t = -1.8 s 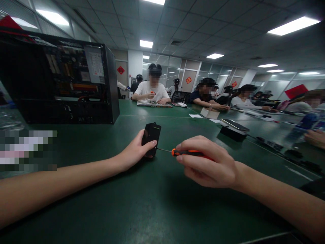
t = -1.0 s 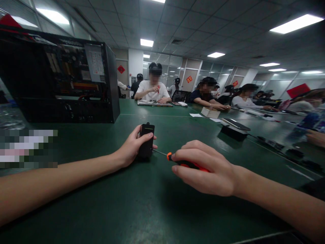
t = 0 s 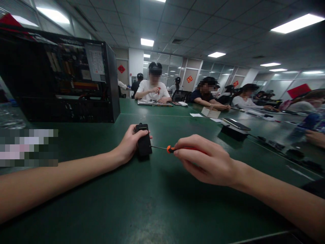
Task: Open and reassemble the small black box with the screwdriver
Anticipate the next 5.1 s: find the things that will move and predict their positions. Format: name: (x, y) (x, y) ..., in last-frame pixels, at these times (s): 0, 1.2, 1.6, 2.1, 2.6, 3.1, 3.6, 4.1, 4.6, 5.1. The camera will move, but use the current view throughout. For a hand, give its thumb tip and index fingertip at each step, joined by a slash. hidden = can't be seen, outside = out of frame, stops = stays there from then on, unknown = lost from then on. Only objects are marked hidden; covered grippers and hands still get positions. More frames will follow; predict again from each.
orange and black screwdriver: (174, 150) (170, 162) (161, 164) (160, 159) (161, 155) (174, 145) (172, 144) (172, 145) stops
small black box with green circuit board: (144, 142) (145, 147) (147, 149) (147, 151) (149, 153) (155, 151) (154, 151) (154, 150) (214, 119) (268, 152)
flat black box lid: (144, 139) (145, 143) (147, 143) (147, 144) (149, 146) (157, 145) (151, 129) (147, 131) (149, 134) (149, 138)
left hand: (150, 130)/(145, 128) (149, 135)/(150, 134) (148, 134)/(151, 137) (148, 130)/(151, 139) (149, 132)/(148, 143) (157, 151)/(155, 143) (150, 129)/(149, 136) (147, 124)/(143, 138) (152, 133)/(150, 137) (151, 137)/(152, 135)
right hand: (184, 157)/(175, 156) (180, 177)/(173, 176) (165, 188)/(163, 184) (166, 180)/(162, 178) (168, 174)/(162, 174) (176, 150)/(167, 144) (173, 150)/(167, 144) (156, 156)/(154, 141) (213, 122)/(211, 110) (246, 134)/(260, 129)

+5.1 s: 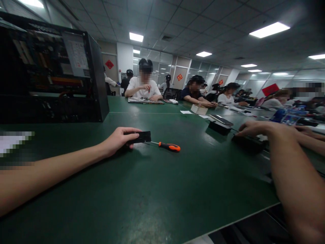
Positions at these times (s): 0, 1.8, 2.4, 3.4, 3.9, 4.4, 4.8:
flat black box lid: (140, 137) (250, 137) (249, 137) hidden hidden (251, 141) (251, 141)
small black box: (219, 128) (219, 128) (219, 128) (219, 128) (219, 128) (199, 128) (161, 138)
left hand: (142, 135)/(143, 133) (154, 145)/(154, 147) (155, 146)/(154, 150) (155, 146)/(154, 151) (156, 147)/(154, 152) (156, 146)/(154, 152) (148, 141)/(147, 127)
right hand: (230, 129)/(241, 124) (243, 130)/(244, 131) (243, 134)/(246, 135) unknown

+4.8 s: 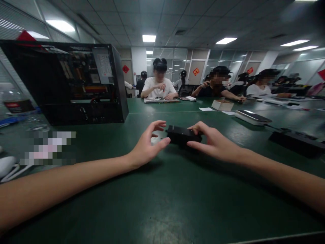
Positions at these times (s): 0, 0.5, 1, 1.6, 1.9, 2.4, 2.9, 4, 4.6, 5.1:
orange and black screwdriver: (184, 142) (183, 142) (183, 141) (192, 148) (193, 148) hidden hidden (183, 142) (192, 133) (191, 111)
small black box: (183, 136) (176, 151) (177, 150) (176, 151) (175, 151) (177, 151) (177, 153) (173, 149) (170, 148) (173, 150)
left hand: (169, 139)/(167, 126) (177, 151)/(176, 144) (178, 156)/(176, 145) (176, 159)/(178, 144) (176, 158)/(178, 144) (174, 159)/(180, 144) (179, 162)/(180, 147) (176, 145)/(176, 145) (173, 141)/(172, 142) (178, 152)/(177, 143)
right hand: (189, 143)/(194, 137) (189, 147)/(185, 144) (190, 146)/(182, 145) (189, 160)/(179, 144) (188, 164)/(179, 144) (187, 162)/(180, 143) (187, 162)/(180, 145) (188, 147)/(181, 144) (196, 131)/(195, 127) (192, 102)/(184, 91)

